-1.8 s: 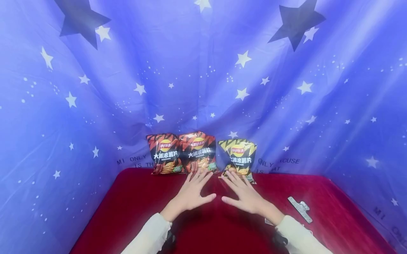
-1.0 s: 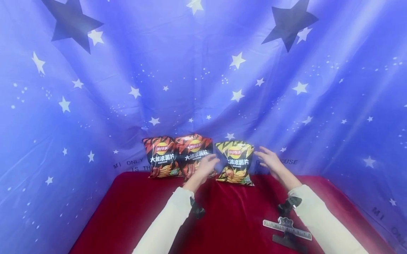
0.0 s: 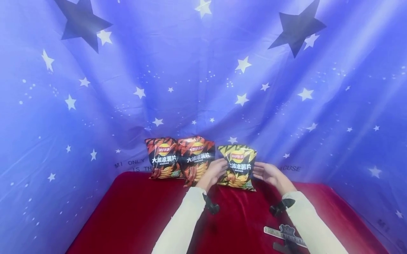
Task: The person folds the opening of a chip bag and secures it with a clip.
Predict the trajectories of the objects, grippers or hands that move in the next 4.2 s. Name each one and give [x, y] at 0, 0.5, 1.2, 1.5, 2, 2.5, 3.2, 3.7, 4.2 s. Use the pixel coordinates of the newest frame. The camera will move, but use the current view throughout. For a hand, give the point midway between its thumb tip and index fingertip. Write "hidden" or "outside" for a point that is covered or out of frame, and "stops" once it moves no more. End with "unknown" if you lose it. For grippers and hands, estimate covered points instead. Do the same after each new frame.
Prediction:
yellow and black chip bag: [237, 167] [237, 168] [238, 169] [238, 170] [232, 172] [213, 187] [211, 192] stops
left hand: [232, 162] [234, 163] [234, 163] [233, 163] [224, 166] [202, 182] [200, 188] stops
right hand: [261, 165] [261, 166] [259, 168] [259, 168] [256, 169] [238, 186] [235, 191] [235, 188] [233, 186]

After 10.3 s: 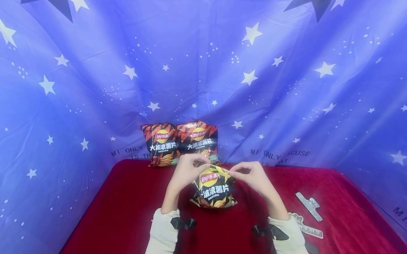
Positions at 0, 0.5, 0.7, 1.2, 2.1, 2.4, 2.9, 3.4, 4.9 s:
right hand: [235, 173] [235, 173] [235, 173] [235, 174] [233, 172] [232, 171] [234, 173] [285, 166] [320, 200]

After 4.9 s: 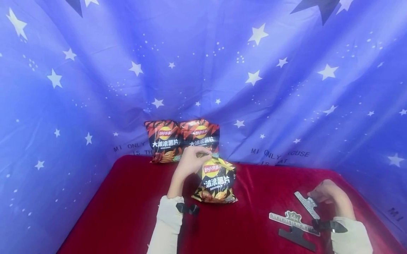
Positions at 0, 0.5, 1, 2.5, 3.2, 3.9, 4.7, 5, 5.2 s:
black plastic bag clip: [308, 205] [308, 204] [308, 201] [252, 153] [246, 155] [244, 158] [241, 161] [239, 162] [237, 162]
right hand: [318, 200] [315, 199] [316, 195] [263, 150] [257, 153] [254, 155] [249, 157] [247, 158] [245, 159]

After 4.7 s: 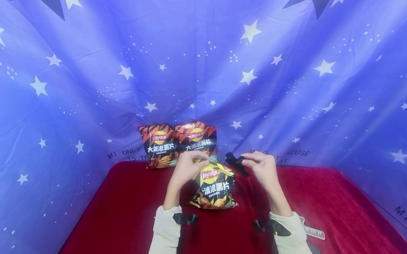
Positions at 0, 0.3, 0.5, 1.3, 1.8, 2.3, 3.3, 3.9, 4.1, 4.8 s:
black plastic bag clip: [237, 164] [235, 165] [233, 165] [225, 165] [224, 165] stops
right hand: [247, 159] [245, 160] [243, 161] [237, 161] [235, 162] [234, 162] [233, 163] [232, 161] [232, 161] [233, 165]

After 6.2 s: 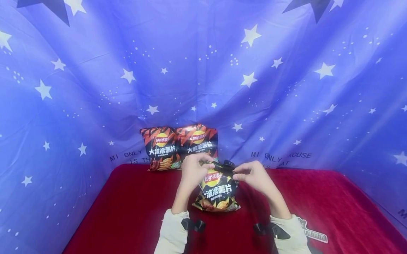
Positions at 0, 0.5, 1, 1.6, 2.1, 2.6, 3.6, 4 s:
yellow and black chip bag: [217, 188] [217, 189] [217, 189] [216, 187] [217, 187] [239, 171] [250, 157] [249, 159]
black plastic bag clip: [225, 169] [226, 169] [226, 170] [226, 168] [230, 169] [253, 153] [264, 142] [262, 144]
left hand: [219, 163] [220, 164] [221, 165] [198, 169] [201, 172] [220, 161] [240, 144] [240, 147]
right hand: [238, 176] [239, 177] [241, 184] [242, 183] [246, 184] [269, 165] [277, 153] [276, 156]

